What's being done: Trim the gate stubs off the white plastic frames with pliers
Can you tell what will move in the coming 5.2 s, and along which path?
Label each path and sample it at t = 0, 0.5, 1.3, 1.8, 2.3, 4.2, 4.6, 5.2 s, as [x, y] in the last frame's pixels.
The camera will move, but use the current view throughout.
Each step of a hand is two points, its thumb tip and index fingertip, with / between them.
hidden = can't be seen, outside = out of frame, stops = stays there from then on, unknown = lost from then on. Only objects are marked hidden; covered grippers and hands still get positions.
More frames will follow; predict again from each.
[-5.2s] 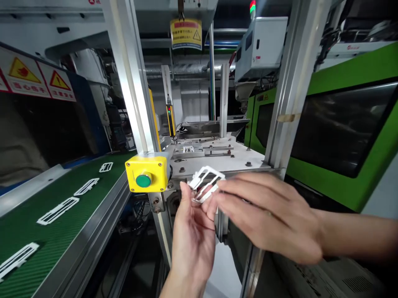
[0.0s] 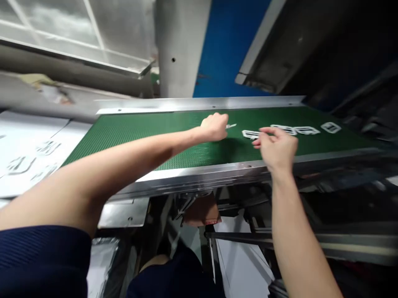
white plastic frame: [229, 126] outside outside outside [150, 243] hidden hidden outside
pliers with cream handles: hidden [74, 220] [80, 226] [80, 229] [149, 236] hidden hidden outside
left hand: [221, 131]/[222, 126] outside outside outside [103, 280]/[116, 269] unknown

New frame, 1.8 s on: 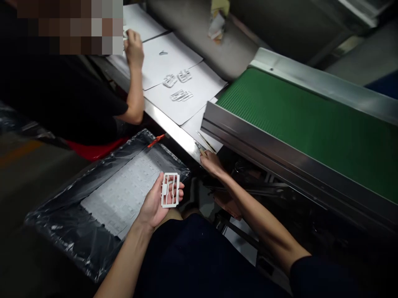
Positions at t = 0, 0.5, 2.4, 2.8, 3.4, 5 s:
white plastic frame: [170, 190] [233, 196] hidden hidden [230, 256] [227, 242]
pliers with cream handles: [201, 150] [295, 205] hidden hidden [323, 281] [319, 260]
left hand: [167, 177]/[179, 179] [234, 199]/[231, 197] unknown
right hand: [199, 158]/[200, 158] [265, 200]/[267, 203] unknown

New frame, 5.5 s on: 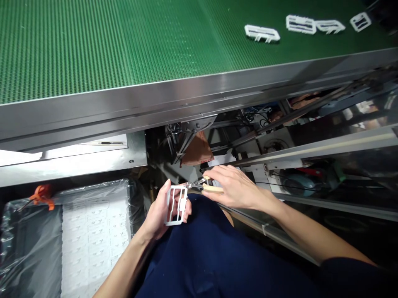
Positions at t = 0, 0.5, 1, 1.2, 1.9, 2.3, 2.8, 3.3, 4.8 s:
white plastic frame: [176, 205] [178, 205] [178, 205] [178, 206] [179, 205] [178, 203] [178, 203] [177, 201] outside
white plastic frame: [262, 34] [262, 34] [262, 34] [262, 34] [262, 34] [262, 34] [262, 34] [262, 34] [287, 8]
pliers with cream handles: [205, 184] [205, 184] [206, 184] [206, 184] [204, 184] [203, 183] [203, 181] [206, 173] [255, 171]
left hand: [172, 181]/[192, 192] [174, 182]/[191, 198] [176, 181]/[196, 185] [175, 182]/[195, 186] [177, 180]/[194, 180] [175, 179]/[193, 180] [175, 178]/[190, 190] [174, 178]/[191, 180] outside
right hand: [206, 193]/[206, 180] [207, 190]/[209, 181] [211, 190]/[208, 180] [211, 190]/[209, 181] [209, 189]/[206, 179] [208, 187]/[206, 176] [206, 185]/[207, 175] [206, 175]/[208, 170] [247, 170]/[244, 174]

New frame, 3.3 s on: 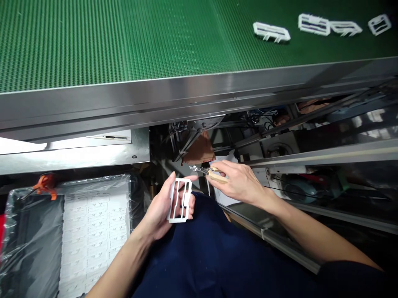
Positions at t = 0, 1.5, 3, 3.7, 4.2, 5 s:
white plastic frame: [180, 200] outside [164, 192] [164, 201] [162, 203] [160, 206]
white plastic frame: [271, 32] outside [187, 209] [184, 222] [184, 223] [183, 217]
pliers with cream handles: [210, 173] [260, 174] [195, 179] [203, 199] [204, 197] [188, 194]
left hand: [177, 176]/[195, 179] outside [183, 188]/[181, 194] [179, 196]/[178, 205] [181, 200]/[180, 205] [176, 203]/[176, 208]
right hand: [210, 176]/[212, 170] [253, 173]/[249, 176] [189, 200]/[191, 190] [216, 201]/[211, 196] [219, 199]/[217, 194] [183, 219]/[186, 205]

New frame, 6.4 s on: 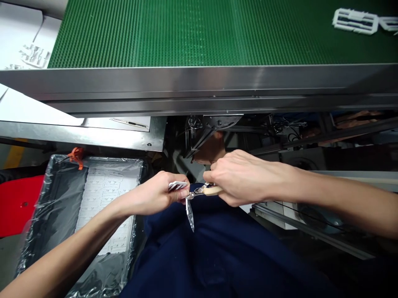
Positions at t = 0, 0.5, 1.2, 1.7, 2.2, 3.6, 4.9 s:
white plastic frame: [178, 185] [177, 189] [188, 208] [191, 203] [189, 209] [176, 180] [168, 182]
white plastic frame: [190, 213] [190, 201] [202, 227] [196, 223] [196, 229] [188, 179] [176, 177]
pliers with cream handles: [205, 190] [217, 170] [219, 189] [206, 189] [198, 195] [211, 163] [194, 166]
left hand: [191, 194]/[180, 200] [190, 192]/[191, 179] [210, 217]/[213, 200] [206, 212]/[215, 206] [207, 215]/[216, 209] [193, 169]/[191, 158] [167, 159]/[180, 161]
right hand: [220, 186]/[227, 189] [211, 179]/[214, 179] [209, 190]/[208, 182] [217, 199]/[209, 190] [217, 199]/[199, 196] [201, 174]/[205, 171] [182, 180]/[189, 175]

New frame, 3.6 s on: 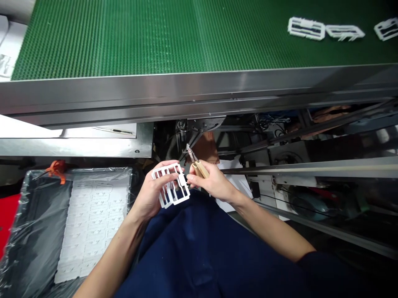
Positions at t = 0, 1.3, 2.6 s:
white plastic frame: [175, 185] [164, 183] hidden
pliers with cream handles: [197, 166] [181, 170] [123, 121]
left hand: [179, 174]/[178, 163] [153, 166]/[167, 166] [116, 220]/[109, 221]
right hand: [187, 178]/[192, 175] [169, 186]/[177, 180] [116, 123]/[127, 111]

